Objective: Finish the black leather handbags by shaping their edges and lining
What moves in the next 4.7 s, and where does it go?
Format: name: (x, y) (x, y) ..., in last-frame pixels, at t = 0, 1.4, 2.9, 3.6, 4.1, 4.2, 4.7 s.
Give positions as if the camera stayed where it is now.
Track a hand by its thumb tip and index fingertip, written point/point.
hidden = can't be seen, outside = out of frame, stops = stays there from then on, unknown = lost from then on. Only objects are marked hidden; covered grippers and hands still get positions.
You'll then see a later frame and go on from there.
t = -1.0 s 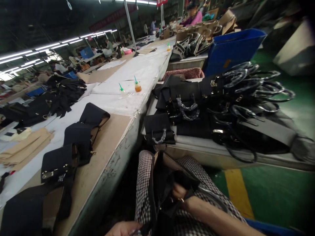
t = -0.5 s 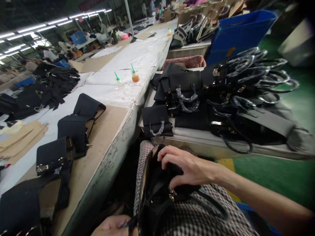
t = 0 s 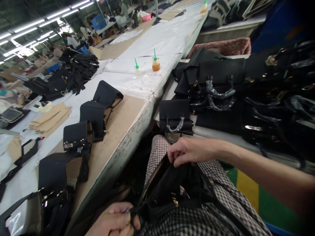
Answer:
black leather handbag: (170, 189) (146, 172) (148, 174) (152, 175) (155, 174) (157, 174) (179, 169)
left hand: (132, 208)/(137, 219) (127, 172)/(127, 167) (146, 153)/(144, 158) (147, 155)/(147, 160) (152, 150)/(159, 151) (154, 149)/(158, 151) (160, 149)/(167, 151)
right hand: (175, 166)/(173, 167) (149, 147)/(152, 148) (150, 148)/(153, 149) (159, 146)/(162, 149) (166, 145)/(165, 139) (172, 158)/(170, 139) (205, 172)/(198, 151)

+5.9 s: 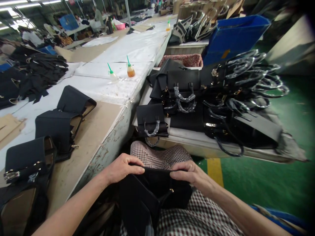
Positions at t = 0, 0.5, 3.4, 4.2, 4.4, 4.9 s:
black leather handbag: (153, 195) (149, 196) (107, 211) outside outside outside
left hand: (144, 171)/(145, 172) (142, 172)/(143, 172) outside outside outside outside
right hand: (172, 174)/(173, 181) (148, 175)/(157, 179) (134, 181)/(135, 183) (98, 202)/(105, 195) (93, 201)/(97, 197) (96, 192)/(101, 189)

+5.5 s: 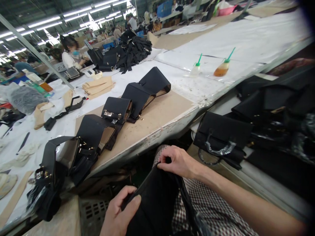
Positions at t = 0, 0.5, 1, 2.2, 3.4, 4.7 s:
black leather handbag: (157, 203) (153, 205) (155, 212) (196, 192) (208, 215) (213, 225)
left hand: (141, 195)/(142, 198) (151, 183)/(149, 189) (137, 196)/(129, 214) (175, 176)/(178, 176) (195, 183)/(193, 187) (197, 189)/(192, 185)
right hand: (159, 164)/(164, 166) (159, 167)/(157, 168) (160, 171)/(158, 172) (256, 209)/(231, 162) (232, 194)/(218, 188) (205, 198)/(201, 198)

